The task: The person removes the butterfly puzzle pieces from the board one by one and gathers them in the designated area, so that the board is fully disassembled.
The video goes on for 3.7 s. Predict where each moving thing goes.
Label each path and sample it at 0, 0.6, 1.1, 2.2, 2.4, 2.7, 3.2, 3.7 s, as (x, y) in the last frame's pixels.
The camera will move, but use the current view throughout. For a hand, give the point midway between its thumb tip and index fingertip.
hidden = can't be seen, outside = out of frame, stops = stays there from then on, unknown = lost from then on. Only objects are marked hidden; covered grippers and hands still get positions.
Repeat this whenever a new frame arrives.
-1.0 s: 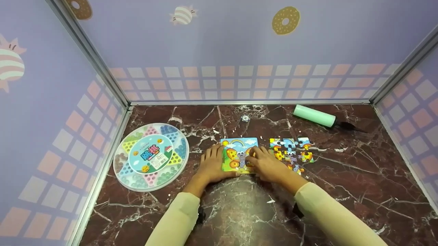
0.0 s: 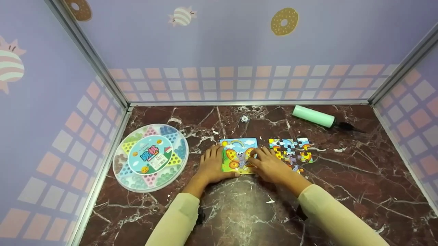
orange and yellow butterfly puzzle piece: (250, 163) (256, 164) (269, 165) (302, 167) (308, 168) stops
right hand: (246, 162) (251, 163) (263, 163) (296, 166) (300, 167) (304, 169) stops

